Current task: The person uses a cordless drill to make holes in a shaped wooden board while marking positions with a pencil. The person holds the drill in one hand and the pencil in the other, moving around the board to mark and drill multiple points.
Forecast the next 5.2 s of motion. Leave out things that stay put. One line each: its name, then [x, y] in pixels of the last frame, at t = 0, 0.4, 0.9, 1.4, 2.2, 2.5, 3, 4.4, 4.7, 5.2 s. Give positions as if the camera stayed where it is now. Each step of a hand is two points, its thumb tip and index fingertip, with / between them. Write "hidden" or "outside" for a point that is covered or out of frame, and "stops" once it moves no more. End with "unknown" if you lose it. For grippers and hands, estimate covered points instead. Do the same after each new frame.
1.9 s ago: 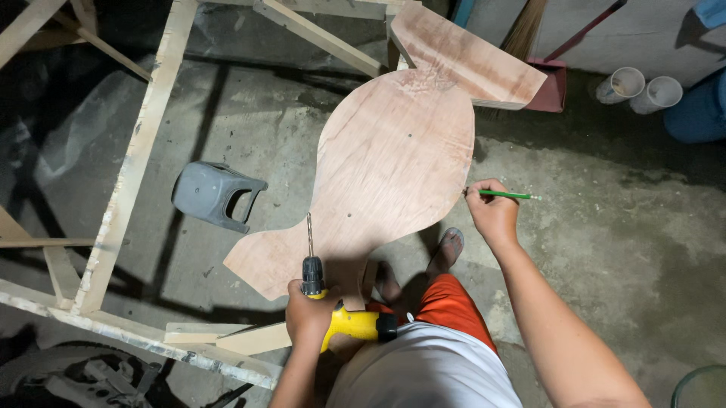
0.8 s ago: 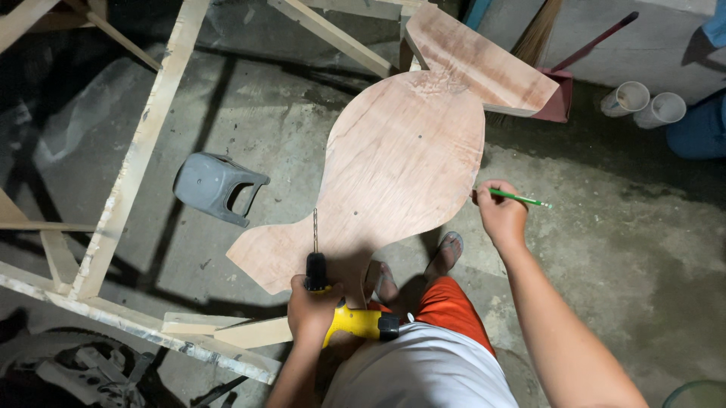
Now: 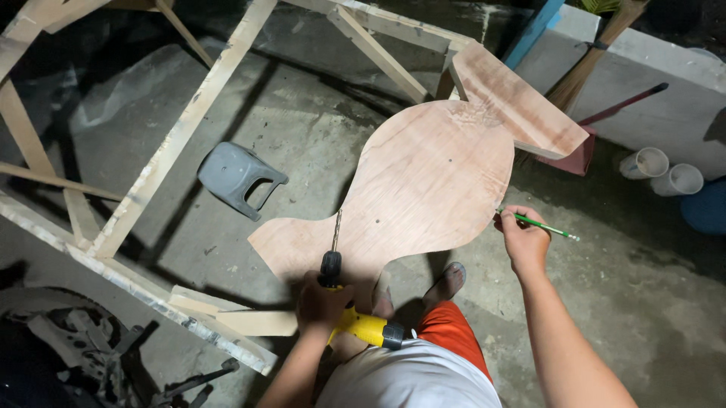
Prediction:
green pencil: [538, 224] [537, 218] [537, 213] [540, 210] [541, 222] [528, 228] [527, 229] [530, 226] [541, 226] [529, 225]
right hand: [507, 210]/[506, 209] [505, 210]/[505, 205] [504, 205]/[503, 199] [506, 204]/[503, 200] [503, 217]/[502, 214] [494, 222]/[493, 215] [492, 227]/[491, 221] [495, 227]/[493, 223] [503, 222]/[501, 219] [495, 221]/[498, 214]

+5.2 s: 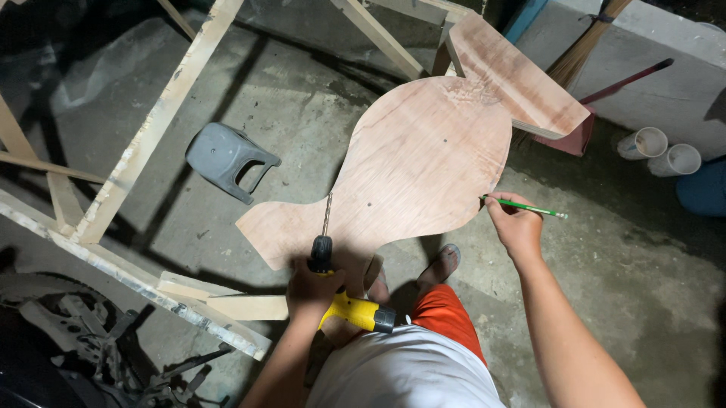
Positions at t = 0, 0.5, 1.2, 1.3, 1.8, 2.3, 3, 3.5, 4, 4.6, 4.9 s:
green pencil: [524, 206] [525, 208] [534, 207] [535, 209] [522, 210] [527, 210] [522, 259] [504, 250] [503, 254] [510, 198] [505, 200]
right hand: [490, 203]/[492, 195] [490, 208]/[488, 204] [497, 203]/[496, 199] [495, 204]/[495, 199] [488, 204]/[490, 198] [498, 207]/[498, 205] [494, 265]/[510, 252] [481, 257]/[506, 237] [499, 245]/[498, 246] [495, 198]/[493, 194] [487, 199]/[485, 198]

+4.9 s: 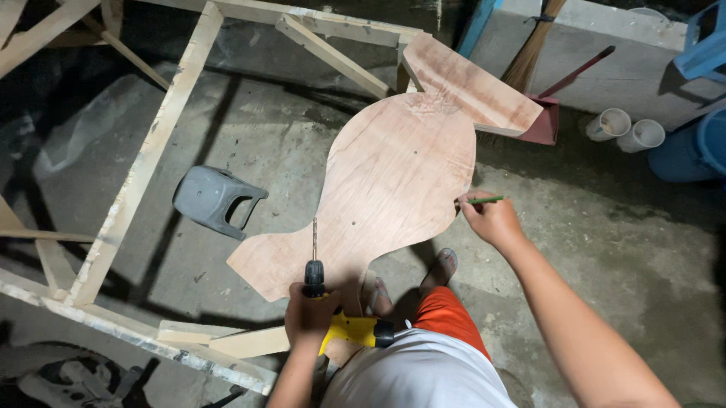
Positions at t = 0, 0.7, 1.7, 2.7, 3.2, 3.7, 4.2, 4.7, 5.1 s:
green pencil: [481, 201] [469, 199] [478, 200] [495, 192] [525, 181] [539, 209] [510, 210] [491, 225] [482, 223]
right hand: [463, 202]/[462, 202] [455, 206]/[455, 210] [465, 203]/[462, 203] [487, 203]/[489, 187] [508, 194]/[502, 193] [527, 201]/[532, 204] [498, 194]/[482, 187] [470, 212]/[466, 208] [461, 213]/[458, 210]

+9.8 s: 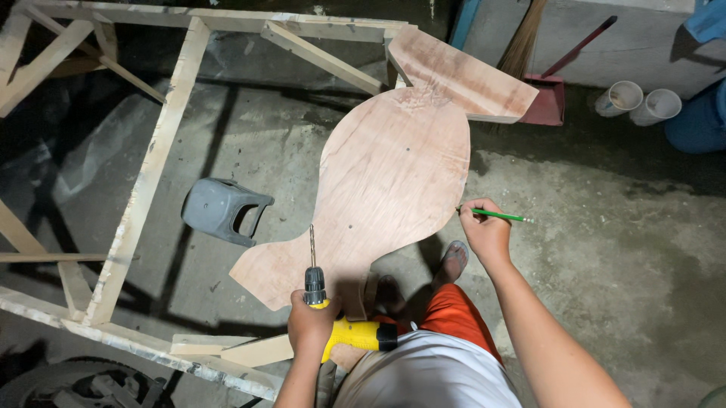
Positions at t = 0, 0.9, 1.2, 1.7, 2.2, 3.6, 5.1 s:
green pencil: [496, 214] [485, 211] [488, 211] [505, 214] [499, 213] [499, 210] [503, 191]
right hand: [467, 210]/[463, 211] [457, 204]/[456, 204] [460, 206]/[459, 205] [472, 206]/[474, 203] [467, 206]/[466, 206] [469, 206]/[467, 204] [472, 190]/[472, 193]

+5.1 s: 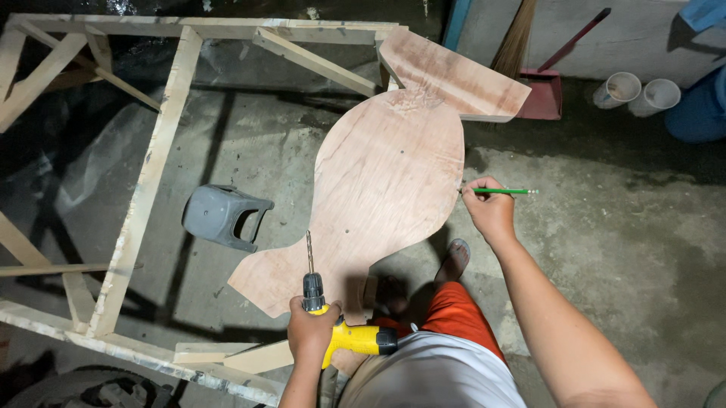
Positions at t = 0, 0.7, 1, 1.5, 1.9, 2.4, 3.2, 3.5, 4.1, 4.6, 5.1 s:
green pencil: [499, 190] [501, 190] [501, 188] [502, 187] [505, 190] [504, 184] [476, 221] [478, 222] [475, 225] [472, 226] [465, 231]
right hand: [468, 190]/[468, 193] [470, 190]/[470, 192] [469, 190]/[469, 191] [470, 192]/[469, 192] [471, 190]/[471, 190] [469, 190]/[470, 190] [454, 215]/[451, 212] [453, 219]/[449, 216] [450, 221]/[445, 219] [451, 222]/[445, 220] [444, 230]/[439, 229]

